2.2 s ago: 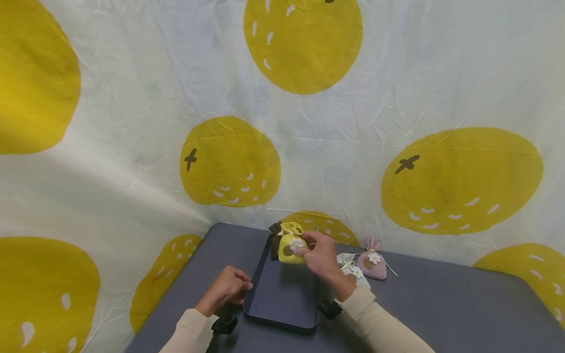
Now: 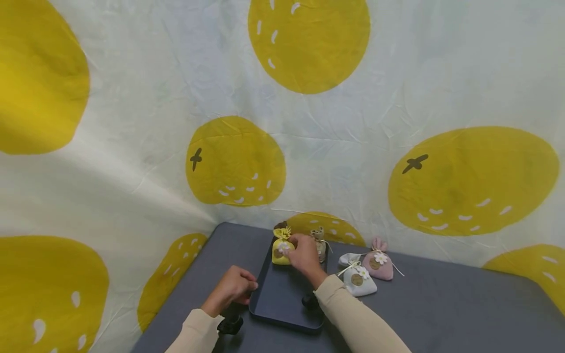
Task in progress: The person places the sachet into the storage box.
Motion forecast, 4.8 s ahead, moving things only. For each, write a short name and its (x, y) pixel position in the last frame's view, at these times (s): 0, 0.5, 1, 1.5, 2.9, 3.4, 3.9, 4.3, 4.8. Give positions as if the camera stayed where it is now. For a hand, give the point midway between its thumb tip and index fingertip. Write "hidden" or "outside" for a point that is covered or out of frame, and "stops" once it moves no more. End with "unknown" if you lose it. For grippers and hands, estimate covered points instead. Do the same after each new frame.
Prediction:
pink sachet: (379, 262) (379, 262) (379, 262) (378, 263) (378, 263) (377, 255) (374, 250) (369, 248) (362, 248)
right hand: (292, 250) (317, 244) (386, 251) (385, 262) (389, 261) (389, 252) (385, 248) (381, 244) (373, 243)

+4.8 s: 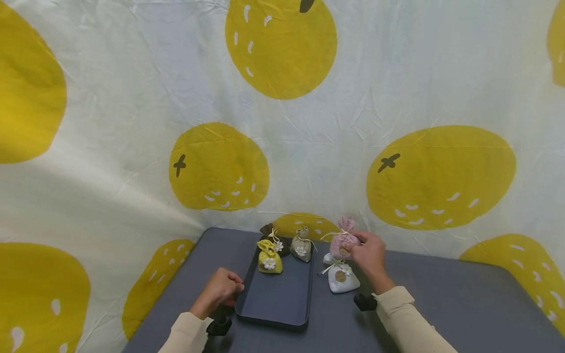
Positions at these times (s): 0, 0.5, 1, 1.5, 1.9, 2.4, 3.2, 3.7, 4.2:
pink sachet: (343, 243) (336, 245) (325, 243) (316, 244) (308, 244) (303, 244) (297, 244) stops
right hand: (355, 240) (346, 243) (334, 242) (324, 241) (318, 242) (313, 242) (307, 240) (303, 241) (304, 244)

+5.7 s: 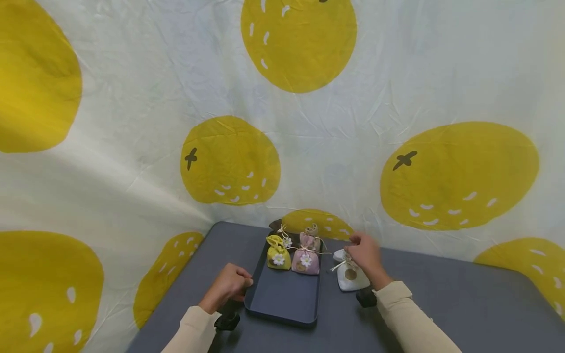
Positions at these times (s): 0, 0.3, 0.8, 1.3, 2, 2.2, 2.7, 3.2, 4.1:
white sachet: (350, 272) (350, 272) (353, 273) (350, 270) (343, 265) (342, 263) (335, 255) (330, 250) (313, 253)
right hand: (354, 247) (357, 267) (359, 277) (357, 271) (349, 266) (347, 265) (340, 262) (336, 259) (320, 259)

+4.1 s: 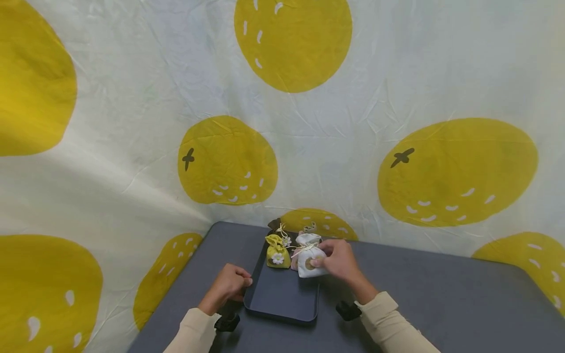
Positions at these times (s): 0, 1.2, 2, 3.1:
white sachet: (311, 258) (294, 258) (286, 257) (278, 262)
right hand: (320, 258) (302, 259) (294, 255) (286, 265)

